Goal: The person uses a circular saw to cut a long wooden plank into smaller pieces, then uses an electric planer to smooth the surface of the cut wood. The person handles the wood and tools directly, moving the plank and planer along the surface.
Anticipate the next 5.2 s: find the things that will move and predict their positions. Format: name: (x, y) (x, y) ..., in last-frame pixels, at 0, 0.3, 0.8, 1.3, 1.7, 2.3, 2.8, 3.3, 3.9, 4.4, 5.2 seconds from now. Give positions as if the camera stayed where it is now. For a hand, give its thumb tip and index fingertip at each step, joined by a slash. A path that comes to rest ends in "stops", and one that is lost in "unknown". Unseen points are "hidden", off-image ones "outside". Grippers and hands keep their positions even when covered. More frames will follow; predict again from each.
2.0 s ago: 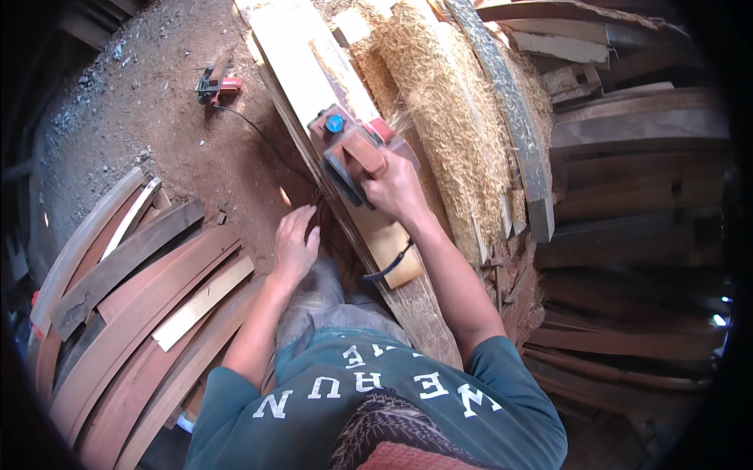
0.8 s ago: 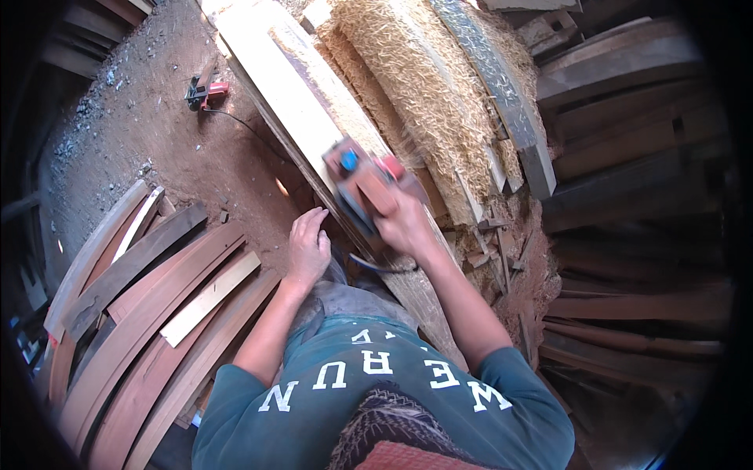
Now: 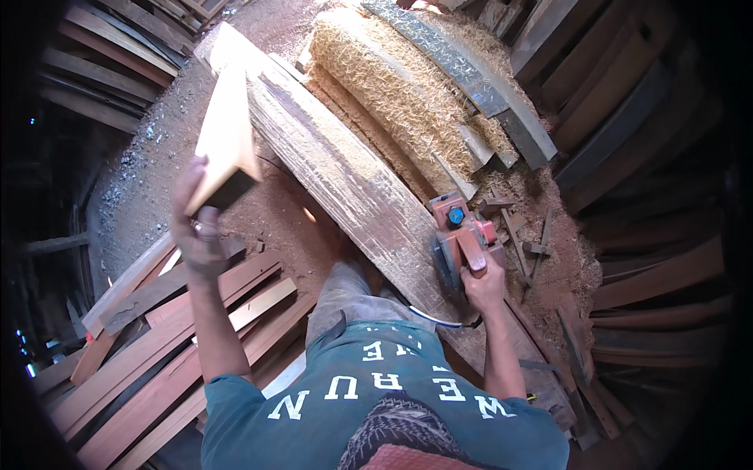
red electric planer with blue knob: (464, 241) (459, 233) (456, 237) (411, 234) (379, 210) (266, 98) (238, 69) (261, 113) (392, 243) (300, 154) (242, 72)
pale wooden plank: (228, 132) (198, 129) (263, 152) (308, 150) (297, 143) (297, 143) (279, 119) (283, 150) stops
left hand: (218, 209)/(209, 170) (160, 187)/(162, 148) (283, 233)/(262, 185) (333, 197)/(314, 178) (318, 194)/(311, 176) (320, 218)/(327, 190) (312, 215)/(326, 182) (246, 153)/(242, 134) (364, 238)/(377, 221) (345, 241)/(348, 239) (388, 252)/(399, 260)
right hand: (464, 266)/(469, 257) (462, 260)/(466, 249) (456, 262)/(460, 250) (417, 261)/(420, 251) (388, 232)/(391, 224) (272, 103)/(274, 100) (219, 56)/(220, 56) (257, 110)/(257, 110) (401, 272)/(401, 256) (311, 165)/(314, 158) (220, 57)/(228, 60)

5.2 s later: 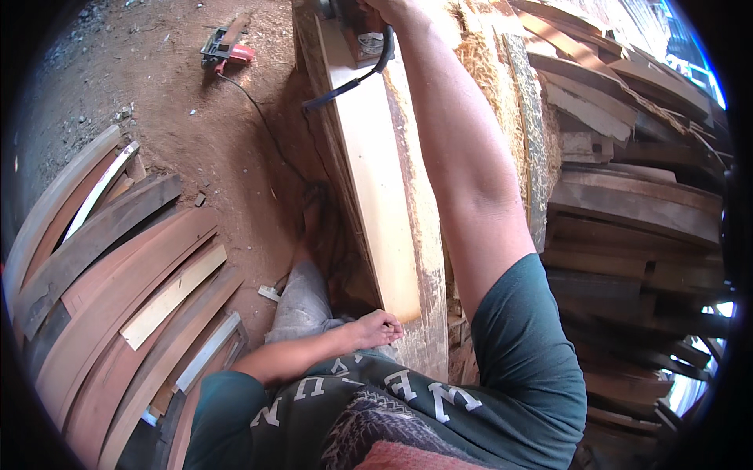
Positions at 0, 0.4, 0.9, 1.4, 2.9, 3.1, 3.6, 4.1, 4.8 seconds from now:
red electric planer with blue knob: (359, 21) (371, 78) (445, 311) (463, 330) (458, 323) (458, 326) (463, 329) (461, 335) (456, 332)
pale wooden plank: (372, 159) (372, 159) (374, 182) (397, 183) (354, 179) (346, 167) (378, 254) (350, 207) (377, 196)
left hand: (397, 322)/(400, 326) (371, 321)/(372, 316) (396, 216)/(340, 188) (412, 207)/(390, 175) (375, 220)/(315, 187) (339, 248)/(314, 237) (383, 341)/(389, 298) (405, 349)/(446, 333) (371, 256)/(362, 243)
right hand: outside (369, 67)/(369, 64) (444, 331)/(451, 314) (458, 346)/(462, 333) (452, 341)/(457, 326) (454, 342)/(460, 326) (455, 344)/(461, 332) (455, 347)/(460, 334) (445, 350)/(453, 336)

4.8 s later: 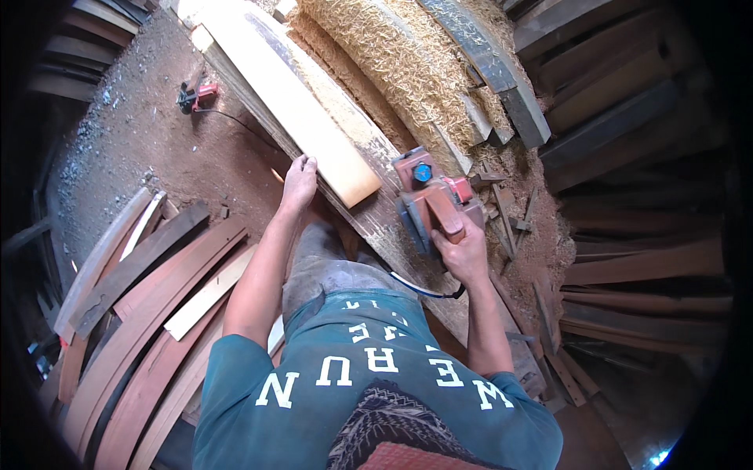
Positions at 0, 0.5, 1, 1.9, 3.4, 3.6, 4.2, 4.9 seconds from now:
red electric planer with blue knob: (435, 206) (389, 204) (360, 162) (269, 46) (292, 88) (365, 196) (334, 163) (270, 75)
pale wooden plank: (294, 108) (289, 89) (289, 89) (270, 76) (266, 87) (266, 87) (266, 87) (239, 41)
left hand: (310, 159)/(307, 156) (363, 193)/(367, 163) (333, 150)/(339, 123) (277, 106)/(257, 86) (262, 157)/(255, 145) (293, 211)/(291, 197) (356, 261)/(367, 243) (335, 207)/(353, 191)
right hand: (432, 234)/(438, 214) (393, 229)/(396, 220) (367, 188)/(369, 175) (276, 55)/(280, 52) (298, 102)/(301, 97) (373, 222)/(374, 206) (347, 185)/(348, 173) (278, 86)/(282, 81)

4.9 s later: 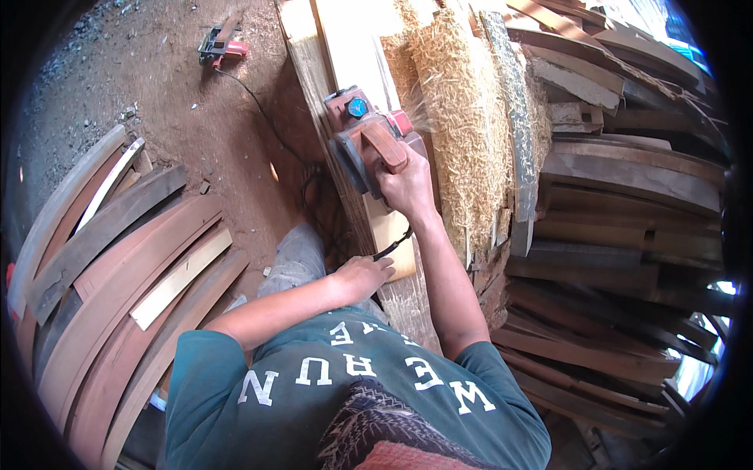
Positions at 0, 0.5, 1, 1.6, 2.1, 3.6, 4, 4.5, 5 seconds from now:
red electric planer with blue knob: (372, 141) (356, 64) outside (446, 170) (447, 312) (423, 308) stops
pale wooden plank: (356, 76) (373, 149) (364, 110) (366, 123) (349, 145) (369, 209) (399, 209) (407, 208) (284, 192)
left hand: (374, 279)/(391, 268) (351, 256)/(383, 239) (353, 254)/(385, 240) (352, 224)/(366, 205) (352, 255)/(344, 230) (372, 318)/(374, 278) (399, 371)/(413, 346) (398, 370)/(413, 348) (267, 376)/(261, 329)
right hand: (380, 164)/(382, 155) (362, 77)/(365, 76) outside (451, 185)/(455, 171) (440, 325)/(446, 314) (425, 321)/(428, 309) stops

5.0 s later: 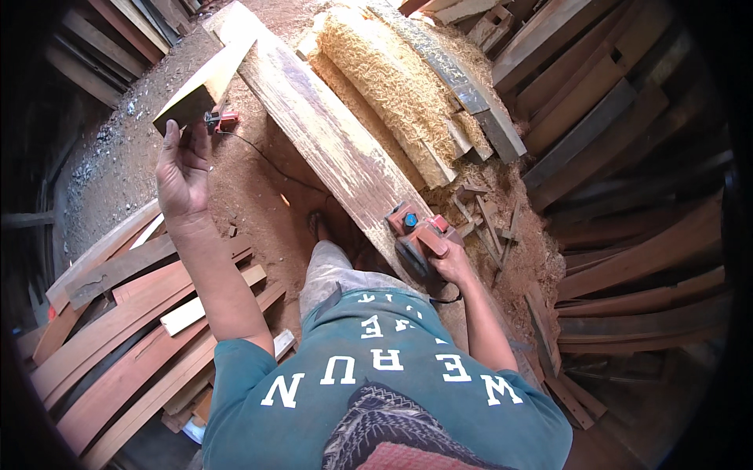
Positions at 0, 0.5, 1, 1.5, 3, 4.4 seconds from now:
red electric planer with blue knob: (421, 239) (421, 241) (419, 223) (385, 198) (283, 67) (369, 201)
pale wooden plank: (206, 85) (220, 84) (310, 123) (305, 112) (278, 80) (214, 34)
left hand: (169, 130)/(178, 117) (194, 130)/(202, 116) (341, 192)/(329, 178) (360, 187)/(367, 167) (286, 120)/(273, 110) (345, 193)/(354, 175)
right hand: (429, 255)/(431, 247) (429, 258)/(429, 246) (420, 243)/(426, 231) (388, 216)/(392, 209) (287, 73)/(290, 72) (379, 228)/(379, 217)

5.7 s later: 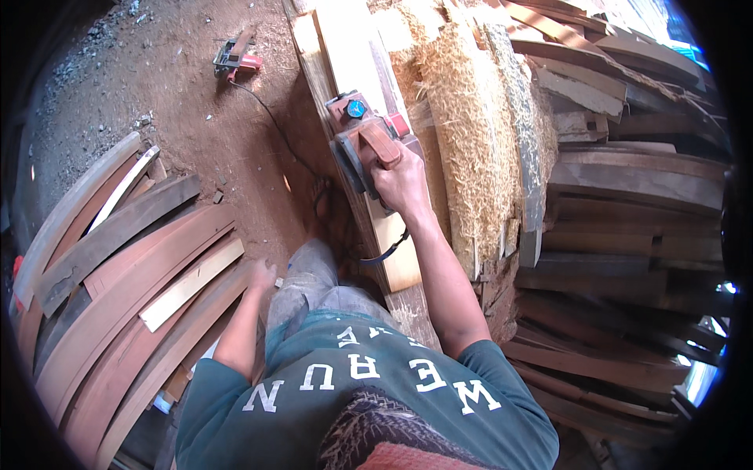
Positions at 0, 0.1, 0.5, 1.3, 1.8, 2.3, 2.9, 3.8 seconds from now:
red electric planer with blue knob: (368, 142) (364, 122) (345, 54) (366, 105) (420, 327) (426, 322) (429, 321) (430, 340)
pale wooden plank: (353, 80) (353, 80) (353, 80) (353, 80) (440, 243) (389, 241) (392, 416) outside
left hand: (276, 266)/(266, 257) (271, 270)/(262, 263) (280, 230)/(274, 225) (282, 201)/(276, 184) (389, 251)/(396, 230) (336, 233)/(337, 227) (346, 351)/(391, 333) (358, 388)/(370, 363)
right hand: (376, 160)/(378, 154) (371, 136)/(373, 133) (353, 61)/(356, 62) (370, 128)/(362, 110) (420, 347)/(424, 334) (428, 339)/(431, 328) (432, 333)/(435, 320) (439, 338)/(455, 320)

